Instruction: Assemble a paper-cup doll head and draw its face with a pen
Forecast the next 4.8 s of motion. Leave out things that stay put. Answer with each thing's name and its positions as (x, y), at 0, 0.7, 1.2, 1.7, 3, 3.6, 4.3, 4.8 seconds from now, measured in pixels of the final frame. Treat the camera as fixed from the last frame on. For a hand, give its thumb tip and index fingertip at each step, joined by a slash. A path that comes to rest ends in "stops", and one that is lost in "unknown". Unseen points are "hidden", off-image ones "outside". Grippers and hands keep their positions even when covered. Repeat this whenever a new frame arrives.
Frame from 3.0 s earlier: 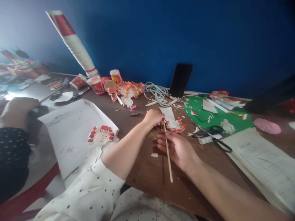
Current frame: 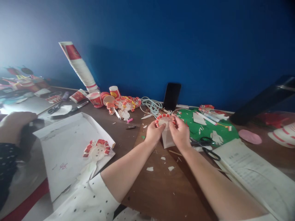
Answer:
right hand: (171, 121)/(171, 114) (172, 120)/(170, 117) (173, 122)/(171, 115) (172, 122)/(171, 112) (171, 121)/(172, 113) (171, 119)/(169, 114) (169, 120)/(176, 111) (165, 125)/(166, 124)

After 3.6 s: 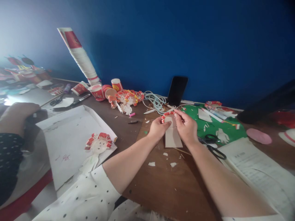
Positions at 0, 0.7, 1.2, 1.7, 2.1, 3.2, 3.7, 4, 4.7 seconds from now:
paper-cup doll with red curled hair and blank face: (171, 126) (171, 126) (168, 123) (168, 127) (167, 128) (165, 120) (167, 121) (167, 120) (168, 122)
left hand: (171, 122)/(170, 120) (171, 121)/(169, 119) (166, 119)/(163, 117) (160, 116)/(159, 109) (159, 115)/(158, 109) (163, 116)/(160, 112) (165, 118)/(161, 113) (164, 118)/(161, 113) (166, 119)/(163, 115)
right hand: (176, 114)/(174, 110) (174, 115)/(181, 106) (169, 120)/(170, 120) (168, 123)/(166, 122) (167, 123)/(167, 123) (170, 117)/(170, 116) (171, 117)/(171, 118) (172, 115)/(172, 116) (169, 118)/(170, 118)

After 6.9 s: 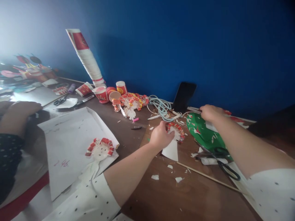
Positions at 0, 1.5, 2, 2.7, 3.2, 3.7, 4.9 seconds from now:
paper-cup doll with red curled hair and blank face: (173, 139) (174, 135) (173, 139) (171, 130) (178, 134) (178, 135) (180, 133)
white pen with blue cap: hidden (119, 154) (88, 131) (95, 127) hidden hidden hidden
left hand: (172, 132)/(168, 124) (171, 132)/(168, 125) (170, 131)/(168, 125) (168, 123)/(164, 118) (176, 128)/(170, 120) (174, 127)/(171, 126) (174, 127)/(173, 129)
right hand: (202, 111)/(201, 110) (110, 156)/(116, 155) (91, 148)/(94, 132) (188, 128)/(192, 125) (177, 130)/(178, 127) (178, 132)/(178, 129) (182, 130)/(182, 127)

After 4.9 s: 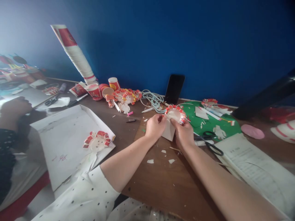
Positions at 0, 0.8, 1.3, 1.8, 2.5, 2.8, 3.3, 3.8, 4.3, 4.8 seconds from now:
paper-cup doll with red curled hair and blank face: (172, 121) (171, 122) (170, 122) (170, 122) (167, 125) stops
left hand: (165, 116)/(166, 118) (168, 118)/(164, 119) (167, 118)/(163, 119) (169, 114)/(161, 110) (163, 114)/(165, 109) (163, 114)/(164, 109) (162, 114)/(165, 109) (163, 114)/(163, 105) (161, 111)/(164, 108) (162, 111)/(164, 106)
right hand: (172, 118)/(173, 116) (171, 119)/(172, 117) (170, 119)/(171, 116) (170, 119)/(172, 116) (165, 121)/(167, 118) stops

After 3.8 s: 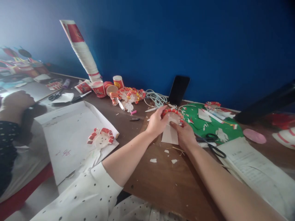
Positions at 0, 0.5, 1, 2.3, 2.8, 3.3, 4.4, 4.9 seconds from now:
left hand: (168, 114)/(168, 105) (165, 111)/(169, 109) (167, 111)/(168, 106) (166, 116)/(167, 109) (169, 110)/(171, 112) (174, 117)/(169, 111) (170, 118)/(169, 122) (171, 118)/(170, 122)

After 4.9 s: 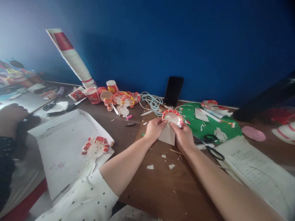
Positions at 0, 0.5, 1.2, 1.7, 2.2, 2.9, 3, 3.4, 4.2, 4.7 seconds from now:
paper-cup doll with red curled hair and blank face: (170, 125) (170, 126) (169, 127) (169, 125) (170, 126) (169, 128) (169, 128) (168, 127) (166, 128) (167, 133)
left hand: (167, 121)/(166, 125) (168, 119)/(166, 124) (164, 118)/(164, 125) (165, 123)/(163, 119) (166, 123)/(164, 120) (162, 121)/(162, 123) (162, 121)/(162, 124) (162, 122)/(161, 121) (161, 124)/(158, 119) (165, 125)/(160, 119)
right hand: (170, 122)/(171, 121) (171, 122)/(171, 121) (170, 123)/(170, 121) (170, 123)/(170, 120) (174, 120)/(172, 120) (171, 123)/(170, 121) (171, 123)/(170, 120) (169, 124)/(172, 119) (228, 102)/(226, 98) (203, 111)/(200, 109)

